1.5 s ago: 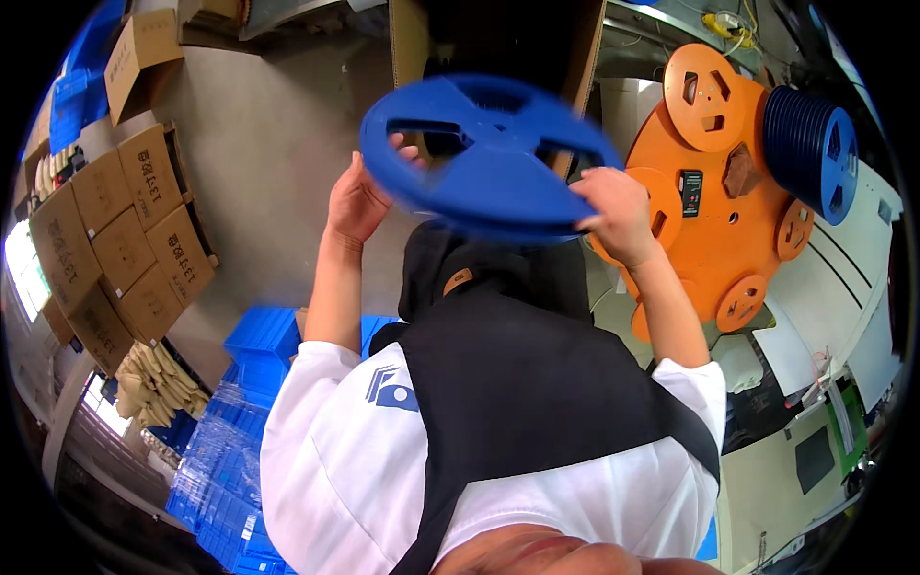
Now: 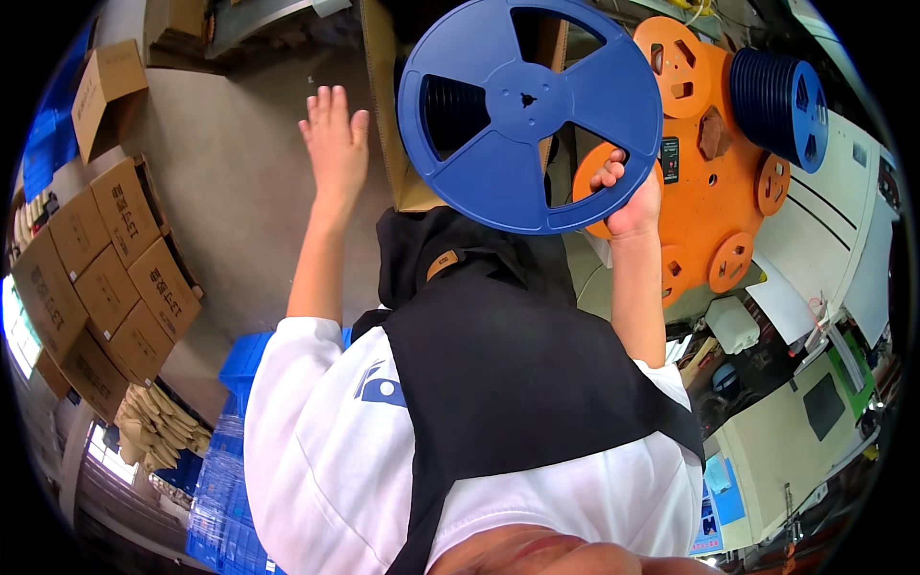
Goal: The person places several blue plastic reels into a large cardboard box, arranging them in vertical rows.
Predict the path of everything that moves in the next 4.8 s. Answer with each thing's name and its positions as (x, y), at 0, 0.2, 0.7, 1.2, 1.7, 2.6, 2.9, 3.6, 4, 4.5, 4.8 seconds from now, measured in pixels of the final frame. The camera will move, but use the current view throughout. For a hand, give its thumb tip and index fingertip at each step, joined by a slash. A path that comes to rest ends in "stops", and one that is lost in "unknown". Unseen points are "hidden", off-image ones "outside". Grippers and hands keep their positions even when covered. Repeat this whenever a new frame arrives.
blue plastic reel: (529, 109) (529, 107) (487, 96) (449, 67) (470, 85) hidden hidden hidden hidden hidden hidden
stack of blue plastic reels: (781, 108) (781, 108) (781, 108) (781, 108) (781, 108) (781, 108) (781, 108) (781, 108) (782, 107) (776, 112) (764, 120)
left hand: (364, 113)/(336, 89) (443, 132)/(437, 97) (494, 138)/(461, 106) (457, 75)/(464, 77) (458, 94)/(451, 93) (468, 139)/(470, 108) (470, 154)/(472, 126) (438, 169)/(430, 151) (400, 215)/(392, 205) (392, 230)/(383, 221) (405, 189)/(400, 174)
right hand: (640, 151)/(619, 157) (641, 145)/(621, 153) (556, 159)/(521, 138) (594, 200)/(578, 196) (598, 196)/(584, 193) (555, 203)/(543, 203) (554, 199)/(542, 199) (659, 158)/(663, 146) (771, 68)/(788, 83) (723, 94)/(730, 94) (727, 138)/(728, 131)

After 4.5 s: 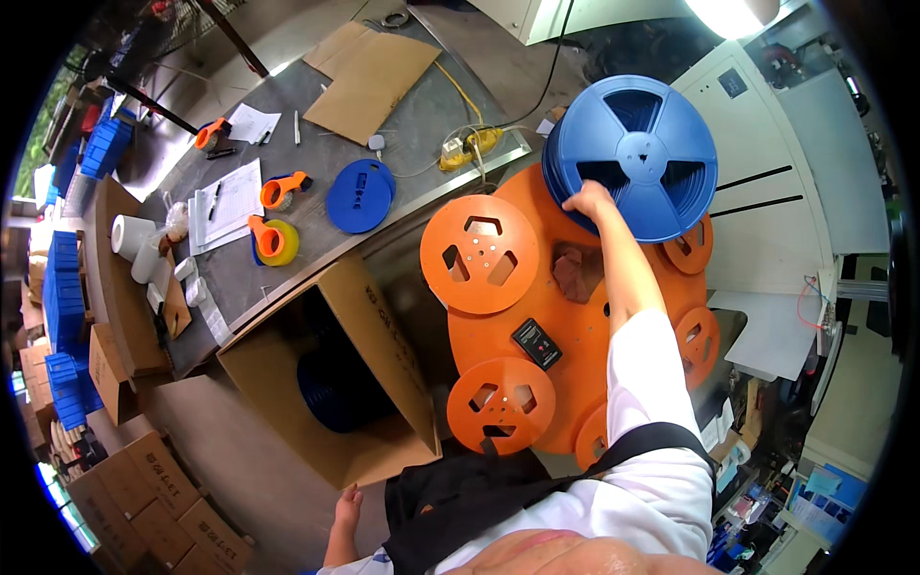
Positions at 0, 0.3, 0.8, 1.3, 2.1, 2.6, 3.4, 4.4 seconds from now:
stack of blue plastic reels: (632, 158) (602, 209) (406, 454) (385, 478) (461, 457) (460, 451) (417, 459) (453, 471)
blue plastic reel: hidden hidden hidden hidden (274, 438) (264, 441) (275, 452) (371, 479)
left hand: (359, 495)/(352, 488) (348, 467)/(342, 455) (311, 454)/(299, 434) (338, 531)/(327, 516) (273, 504)/(274, 488) (264, 506)/(264, 489) (328, 518)/(303, 505) (336, 520)/(329, 507)
right hand: (565, 208)/(578, 194) (563, 289)/(569, 271) (518, 507)/(493, 498) (498, 527)/(475, 519) (530, 506)/(496, 492) (551, 504)/(513, 498) (530, 528)/(495, 525) (508, 470)/(467, 451)

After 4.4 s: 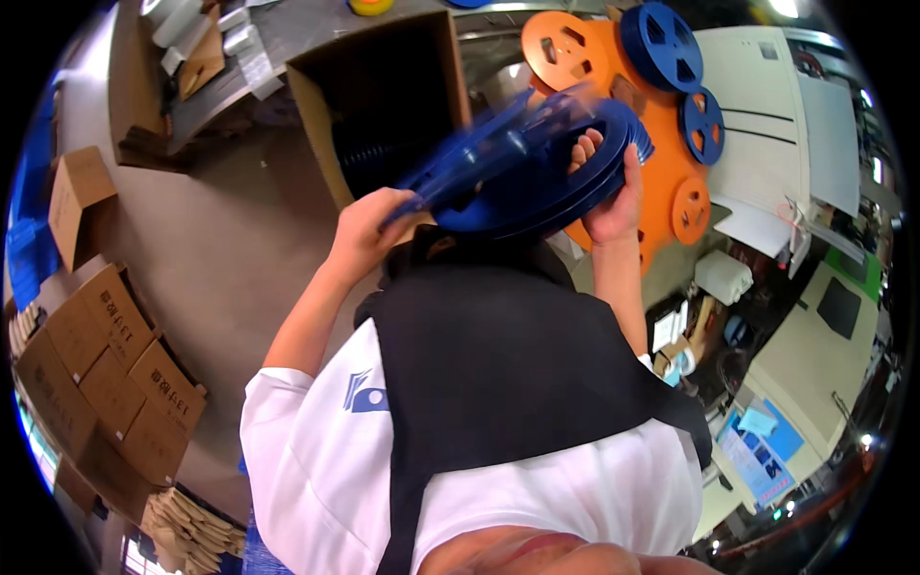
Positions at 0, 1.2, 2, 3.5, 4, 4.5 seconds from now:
stack of blue plastic reels: (546, 180) (556, 189) (568, 205) (550, 162) (551, 180) (571, 181)
blue plastic reel: (489, 151) (350, 140) (366, 108) hidden hidden hidden
blue plastic reel: hidden hidden hidden hidden (532, 165) (406, 95)
left hand: (407, 224)/(411, 197) (333, 132)/(341, 137) (353, 106)/(359, 105) (439, 228)/(486, 194) (427, 213)/(449, 192) (341, 188)/(354, 176)
right hand: (633, 147)/(593, 133) (633, 199)/(606, 189) (635, 225)/(611, 213) (679, 223)/(647, 219) (670, 186)/(629, 166) (666, 207)/(636, 196)

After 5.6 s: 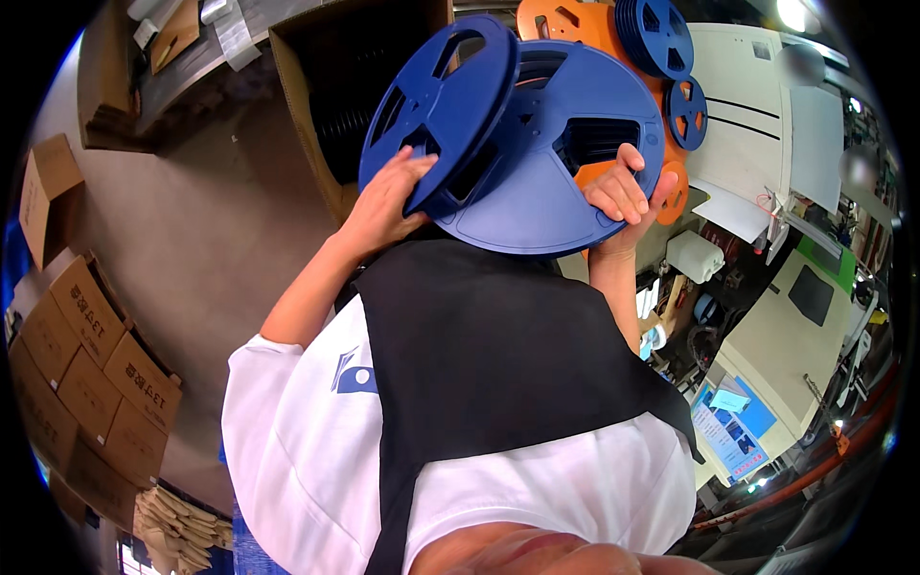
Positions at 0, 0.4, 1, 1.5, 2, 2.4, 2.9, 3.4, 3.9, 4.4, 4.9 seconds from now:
stack of blue plastic reels: (553, 147) (567, 152) (553, 159) (560, 166) (570, 180) (573, 182) (573, 177) (574, 171) (571, 127) (583, 144) (592, 151)
blue plastic reel: (438, 115) (473, 121) (354, 112) (344, 114) (340, 98) (347, 82) (338, 84) (352, 93) hidden hidden hidden
blue plastic reel: hidden hidden hidden hidden hidden hidden hidden hidden hidden (505, 72) (438, 77)
left hand: (423, 217)/(434, 169) (413, 183)/(416, 167) (245, 178)/(268, 163) (303, 123)/(315, 121) (331, 85)/(333, 86) (336, 82)/(340, 77) (328, 89)/(328, 84) (346, 108)/(325, 110) (454, 166)/(496, 156) (406, 152)/(427, 138) (351, 160)/(365, 143)
right hand: (679, 179)/(646, 171) (639, 124)/(590, 107) (610, 155)/(589, 152) (613, 167)/(593, 163) (615, 192)/(595, 185) (616, 195)/(598, 189) unknown

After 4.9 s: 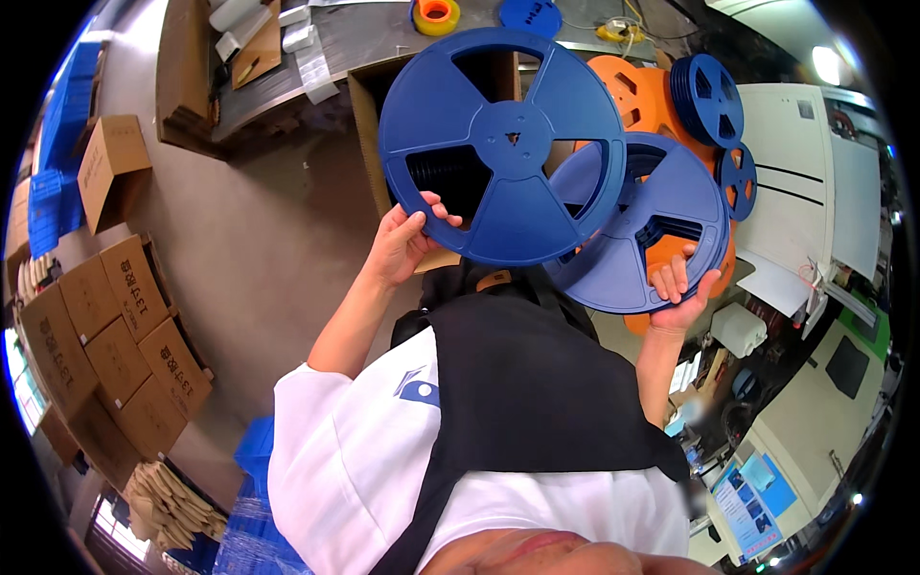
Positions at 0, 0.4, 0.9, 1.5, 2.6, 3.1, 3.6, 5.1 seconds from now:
stack of blue plastic reels: (640, 224) (616, 213) (623, 224) (633, 226) (615, 246) (621, 256) (622, 252) (610, 197)
blue plastic reel: (503, 144) (410, 121) (521, 170) (548, 183) (413, 165) (405, 145) (412, 137) hidden
left hand: (418, 212)/(432, 198) (424, 198)/(416, 181) (493, 268)/(494, 238) (476, 226)/(481, 207) (409, 160)/(409, 162) (401, 144)/(402, 140) (403, 144)/(405, 138) (496, 219)/(530, 209)
right hand: (721, 271)/(688, 246) (721, 281)/(697, 265) (723, 270)/(696, 247) (713, 220)/(672, 195) (671, 242)/(643, 236) (671, 257)/(646, 251) (671, 253)/(646, 249) (712, 262)/(688, 225)

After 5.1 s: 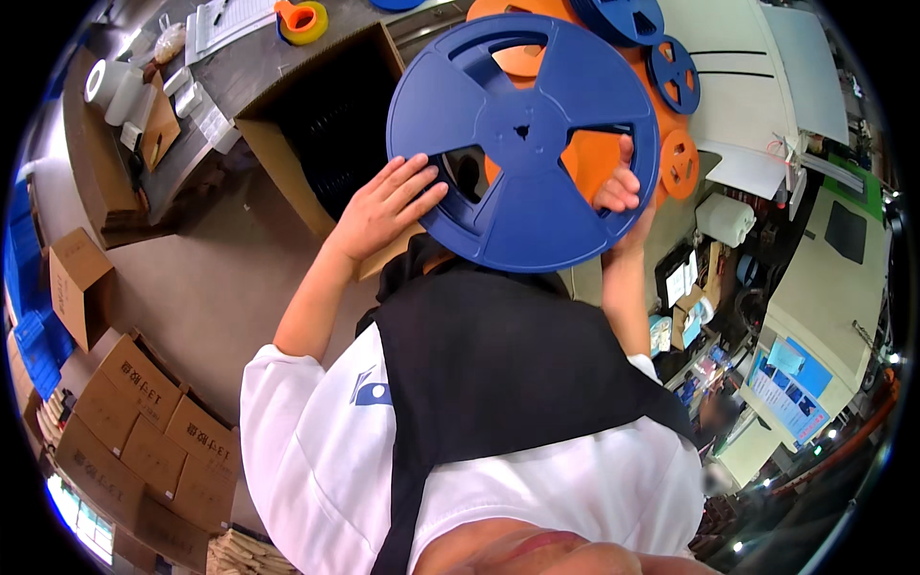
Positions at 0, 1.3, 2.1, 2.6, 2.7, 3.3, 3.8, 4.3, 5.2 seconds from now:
stack of blue plastic reels: (523, 141) (582, 117) (520, 154) (391, 178) (368, 177) (327, 191) (299, 189) (310, 166) hidden
blue plastic reel: hidden (327, 119) (416, 148) (394, 158) (370, 157) (324, 169) (311, 180) (320, 158) (333, 164)
left hand: (414, 206)/(443, 184) (332, 208)/(332, 190) (430, 253)/(426, 207) (316, 193)/(338, 178) (292, 214)/(315, 194) (261, 241)/(277, 220) (304, 176)/(304, 177) (303, 156)/(308, 155) (327, 189)/(315, 195)
right hand: (662, 172)/(622, 141) (682, 188)/(664, 189) (627, 131)/(591, 126) (613, 126)/(574, 119) (602, 145)/(571, 139) (569, 174)/(545, 173) (569, 195)/(549, 195) (573, 203)/(553, 204) (565, 197)/(548, 198)

